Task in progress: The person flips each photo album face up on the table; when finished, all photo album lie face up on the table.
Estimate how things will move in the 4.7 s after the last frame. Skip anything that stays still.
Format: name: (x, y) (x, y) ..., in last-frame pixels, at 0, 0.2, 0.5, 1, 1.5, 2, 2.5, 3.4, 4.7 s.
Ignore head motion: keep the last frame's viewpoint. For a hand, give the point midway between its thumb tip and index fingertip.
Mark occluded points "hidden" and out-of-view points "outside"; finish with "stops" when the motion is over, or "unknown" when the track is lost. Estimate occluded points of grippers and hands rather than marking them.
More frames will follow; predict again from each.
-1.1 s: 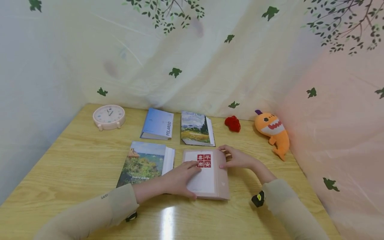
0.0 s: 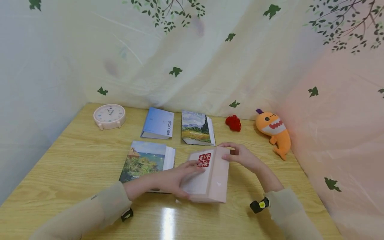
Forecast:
pink photo album with red characters: (205, 175) (203, 173) (201, 171) (195, 168) (192, 165) (187, 164) (186, 162) (192, 152) (198, 157)
left hand: (199, 182) (201, 176) (202, 167) (198, 158) (193, 153) (188, 150) (191, 146) (193, 142) (189, 146)
right hand: (221, 151) (220, 148) (216, 146) (208, 142) (205, 143) (196, 153) (192, 149) (199, 145) (210, 147)

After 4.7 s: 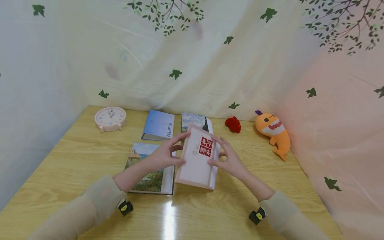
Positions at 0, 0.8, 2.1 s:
pink photo album with red characters: (198, 158) (201, 167) (201, 173)
left hand: (189, 147) (189, 157) (188, 164)
right hand: (210, 148) (212, 156) (209, 160)

